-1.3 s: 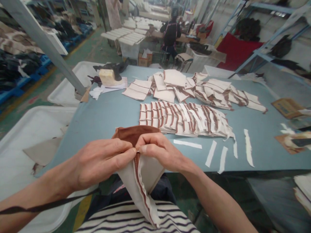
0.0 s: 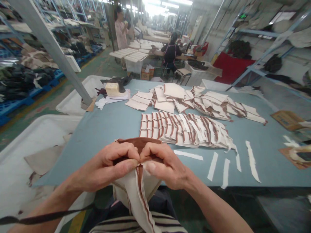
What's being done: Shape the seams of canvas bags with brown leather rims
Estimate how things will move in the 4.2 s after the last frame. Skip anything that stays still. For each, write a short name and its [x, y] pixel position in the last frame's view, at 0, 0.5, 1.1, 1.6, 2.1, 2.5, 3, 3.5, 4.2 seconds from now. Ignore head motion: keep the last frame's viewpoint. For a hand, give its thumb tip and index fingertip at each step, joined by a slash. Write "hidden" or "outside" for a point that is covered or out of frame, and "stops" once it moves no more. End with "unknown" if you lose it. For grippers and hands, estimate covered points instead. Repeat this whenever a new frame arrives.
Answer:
canvas bag with brown leather rim: [138, 184] [132, 179] [130, 178] [129, 179] [128, 179] [130, 180] [129, 184] [126, 186] [119, 184]
left hand: [137, 160]/[130, 172] [124, 137]/[121, 156] [131, 155]/[133, 159] [130, 154]/[129, 159] [131, 154]/[127, 162] [132, 154]/[129, 164] [131, 158]/[127, 167] [123, 159]/[119, 168] [116, 154]/[109, 164]
right hand: [142, 164]/[148, 168] [147, 149]/[157, 164] [148, 143]/[147, 147] [131, 153]/[138, 156] [132, 156]/[138, 157] [135, 156]/[136, 158] [140, 155]/[137, 163] [133, 155]/[132, 160] [122, 162]/[129, 160]

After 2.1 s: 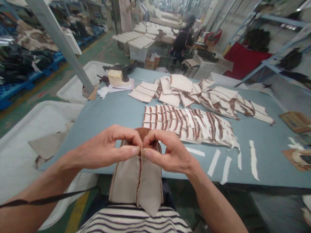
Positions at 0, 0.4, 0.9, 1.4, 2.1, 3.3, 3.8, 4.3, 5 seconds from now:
canvas bag with brown leather rim: [137, 176] [139, 177] [137, 181] [134, 183] [127, 180] [127, 181] [124, 181] [125, 181] [123, 186]
left hand: [139, 148]/[135, 157] [140, 149]/[137, 159] [140, 154]/[135, 162] [131, 153]/[126, 163] [124, 148]/[116, 158] [119, 150]/[125, 153] unknown
right hand: [141, 151]/[147, 152] [144, 151]/[145, 154] [149, 150]/[145, 158] [142, 150]/[141, 155] [129, 156]/[138, 155] [124, 158]/[127, 159] [120, 157]/[129, 160] [122, 156]/[130, 159] [127, 169]/[128, 172]

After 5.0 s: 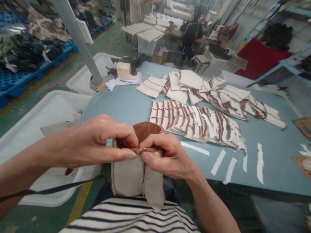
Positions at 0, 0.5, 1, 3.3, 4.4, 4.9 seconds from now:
canvas bag with brown leather rim: [138, 171] [137, 170] [140, 169] [147, 163] [158, 167] [160, 167]
right hand: [142, 156]/[143, 159] [142, 153]/[139, 161] [143, 153]/[139, 162] [151, 147]/[158, 149] [170, 147]/[166, 154] [171, 144]/[167, 152]

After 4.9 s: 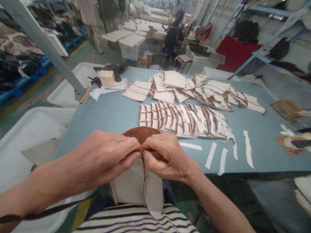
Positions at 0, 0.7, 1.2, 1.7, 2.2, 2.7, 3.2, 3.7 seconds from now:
canvas bag with brown leather rim: [138, 178] [132, 183] [131, 184] [139, 172] [128, 171] [123, 178] [120, 182] [112, 182]
left hand: [135, 152]/[129, 163] [135, 161]/[123, 167] [128, 151]/[123, 162] [124, 128]/[123, 145] [135, 144]/[129, 151] [132, 149]/[128, 160] [130, 152]/[121, 160] [119, 154]/[114, 167]
right hand: [149, 152]/[146, 160] [135, 163]/[141, 168] [130, 152]/[146, 161] [154, 134]/[161, 144] [143, 128]/[143, 136] [129, 154]/[140, 151] [129, 149]/[135, 152] [119, 154]/[123, 156]

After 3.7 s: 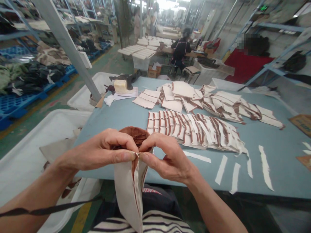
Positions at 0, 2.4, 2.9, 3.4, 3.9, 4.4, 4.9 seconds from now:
canvas bag with brown leather rim: [131, 180] hidden hidden [156, 144] [152, 142] [145, 142] [147, 140]
white fabric strip: [197, 157] [197, 157] [195, 155] [193, 154] [173, 134] [157, 133] [157, 130]
right hand: [138, 154]/[141, 158] [184, 151]/[186, 150] [183, 154]/[185, 150] [181, 152]/[183, 149] [174, 134]/[173, 138] [153, 132]/[154, 136] [158, 125]/[163, 134]

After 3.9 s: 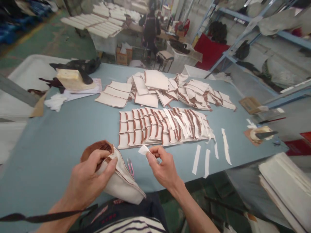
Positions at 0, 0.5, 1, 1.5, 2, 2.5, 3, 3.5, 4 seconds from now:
canvas bag with brown leather rim: [117, 175] [94, 199] [98, 196] [95, 201] [68, 198] [72, 196] [68, 176] [101, 193] [80, 209]
white fabric strip: [146, 151] [119, 170] [117, 167] [124, 165] [105, 168] [108, 176] [123, 172] [118, 177] [99, 166]
left hand: [112, 159]/[110, 157] [105, 167]/[106, 179] [104, 167]/[99, 185] [102, 171]/[104, 181] [57, 161]/[55, 175] [57, 157]/[57, 170] [101, 177]/[101, 162] [107, 174]/[112, 178] [85, 166]/[90, 173]
right hand: [147, 152]/[147, 156] [111, 171]/[114, 175] [112, 169]/[128, 168] [126, 168]/[141, 167] [137, 169]/[143, 173] [141, 181]/[138, 176] [117, 160]/[114, 163] [130, 146]/[119, 155] [106, 157]/[109, 161]

